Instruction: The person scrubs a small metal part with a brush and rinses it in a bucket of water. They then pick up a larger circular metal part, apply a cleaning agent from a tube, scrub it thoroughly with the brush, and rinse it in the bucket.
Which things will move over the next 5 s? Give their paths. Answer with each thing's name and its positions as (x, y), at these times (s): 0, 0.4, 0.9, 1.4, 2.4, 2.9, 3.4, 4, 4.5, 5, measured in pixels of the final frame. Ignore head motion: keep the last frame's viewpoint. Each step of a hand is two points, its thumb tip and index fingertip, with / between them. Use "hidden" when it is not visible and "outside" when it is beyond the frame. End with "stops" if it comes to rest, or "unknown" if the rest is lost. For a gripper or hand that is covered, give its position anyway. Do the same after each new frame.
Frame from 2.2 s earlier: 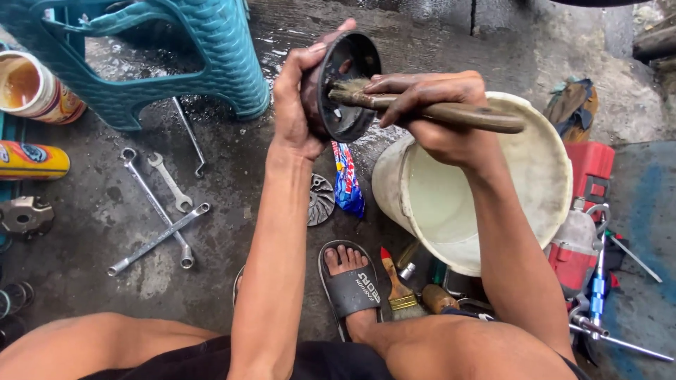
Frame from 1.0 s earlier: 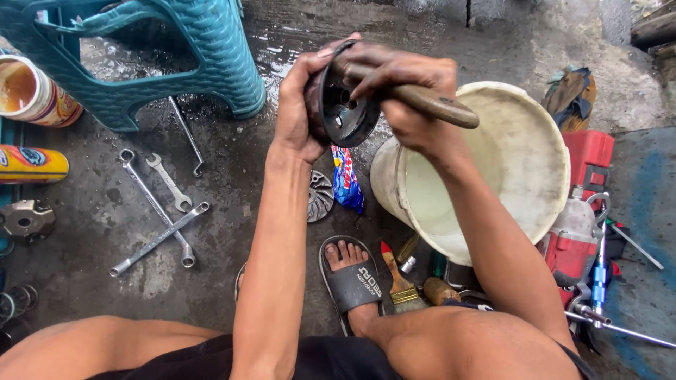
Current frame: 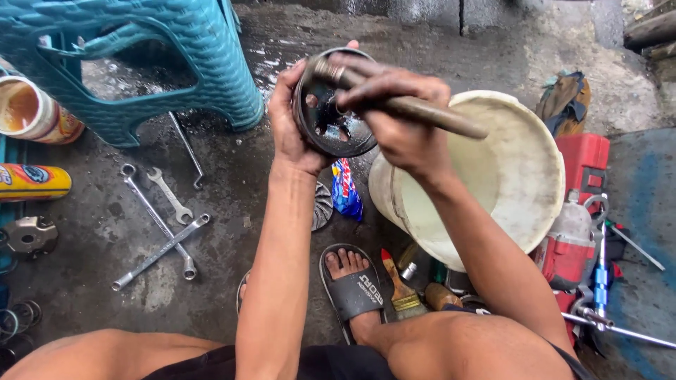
round metal clutch bell with holes: (337, 103) (327, 98) (319, 94) (349, 86) (321, 86) (337, 107) (328, 93) (323, 137) (330, 117) (316, 96)
worn brush with brown wooden handle: (399, 101) (404, 132) (421, 86) (423, 12) (487, 133) (378, 90) (337, 191) (362, 137) (331, 221) (424, 166)
left hand: (299, 66)/(326, 58) (296, 62)/(324, 42) (278, 45)/(295, 28) (296, 59)/(335, 50) (264, 52)/(317, 18) (298, 68)/(328, 60) (285, 74)/(302, 61) (286, 65)/(345, 82) (291, 78)/(339, 61) (273, 94)/(307, 47)
right hand: (357, 112)/(346, 101) (401, 140)/(375, 143) (362, 100)/(369, 80) outside/(403, 1) (457, 139)/(460, 131) (330, 86)/(322, 67) (301, 160)/(281, 146) (322, 127)/(297, 114) (307, 197)/(294, 192) (376, 130)/(373, 107)

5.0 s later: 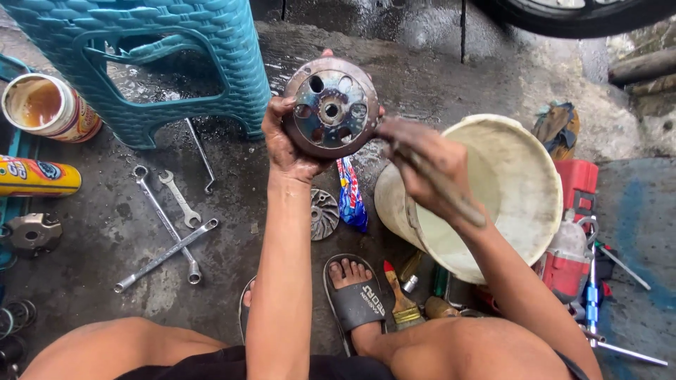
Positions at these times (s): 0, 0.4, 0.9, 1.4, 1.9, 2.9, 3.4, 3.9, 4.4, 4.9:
round metal clutch bell with holes: (331, 109) (335, 113) (340, 132) (327, 105) (348, 101) (322, 110) (340, 111) (341, 137) (337, 124) (339, 134)
worn brush with brown wooden handle: (431, 174) (367, 177) (389, 131) (433, 130) (435, 124) (365, 198) (422, 65) (410, 73) (419, 144) (447, 85)
left hand: (293, 106)/(324, 65) (294, 84)/(336, 67) (327, 149)/(348, 113) (299, 116)/(306, 76) (315, 113)/(309, 53) (275, 102)/(304, 68) (303, 96)/(330, 78) (300, 100)/(332, 90) (301, 93)/(335, 86) (305, 116)/(326, 108)
right hand: (386, 140)/(385, 119) (343, 140)/(334, 130) (371, 107)/(354, 80) (377, 105)/(380, 84) (389, 99)/(394, 78) (359, 142)/(342, 127) (350, 99)/(358, 73) (347, 95)/(354, 65) (376, 137)/(356, 118) (358, 112)/(366, 81)

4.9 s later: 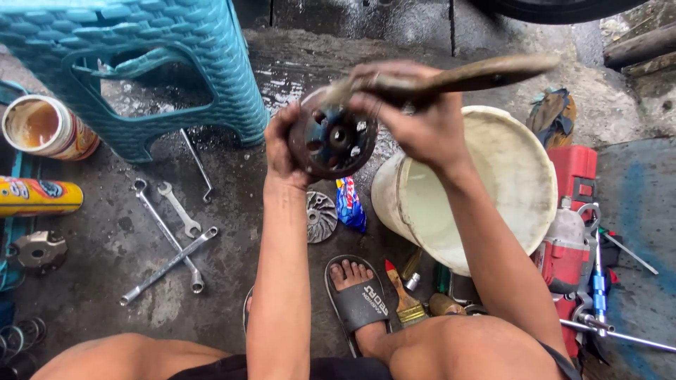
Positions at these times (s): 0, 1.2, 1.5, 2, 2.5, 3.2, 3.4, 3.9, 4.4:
round metal clutch bell with holes: (333, 134) (326, 130) (303, 96) (289, 135) (285, 154) (379, 75) (380, 70) (391, 60) (395, 74)
worn brush with brown wooden handle: (435, 82) (421, 101) (360, 177) (366, 59) (319, 146) stops
left hand: (299, 118)/(319, 109) (279, 117)/(323, 62) (264, 91)/(296, 65) (241, 110)/(285, 100) (257, 120)/(294, 122) (346, 43)/(367, 45) (346, 36)/(370, 42) (367, 32)/(371, 37) (368, 45)/(378, 51)
right hand: (348, 112)/(356, 81) (355, 100)/(359, 74) (331, 156)/(325, 126) (317, 85)/(328, 74) (410, 158)/(414, 159) (466, 30)/(437, 37) (420, 4)/(392, 19) (454, 168)/(454, 185) (476, 23)/(442, 35)

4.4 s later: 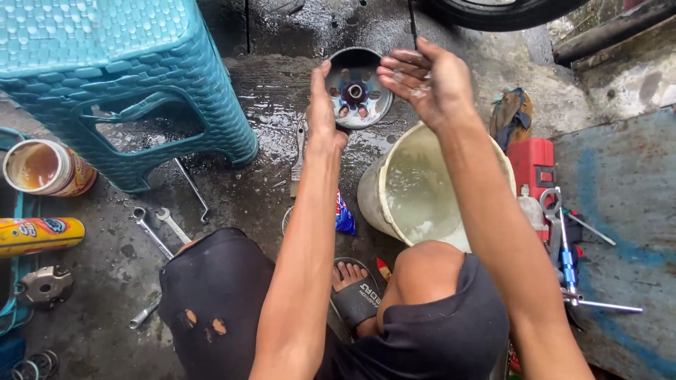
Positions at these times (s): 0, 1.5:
left hand: (329, 66)/(341, 69) (349, 81)/(345, 63)
right hand: (417, 39)/(392, 52) (426, 93)/(428, 101)

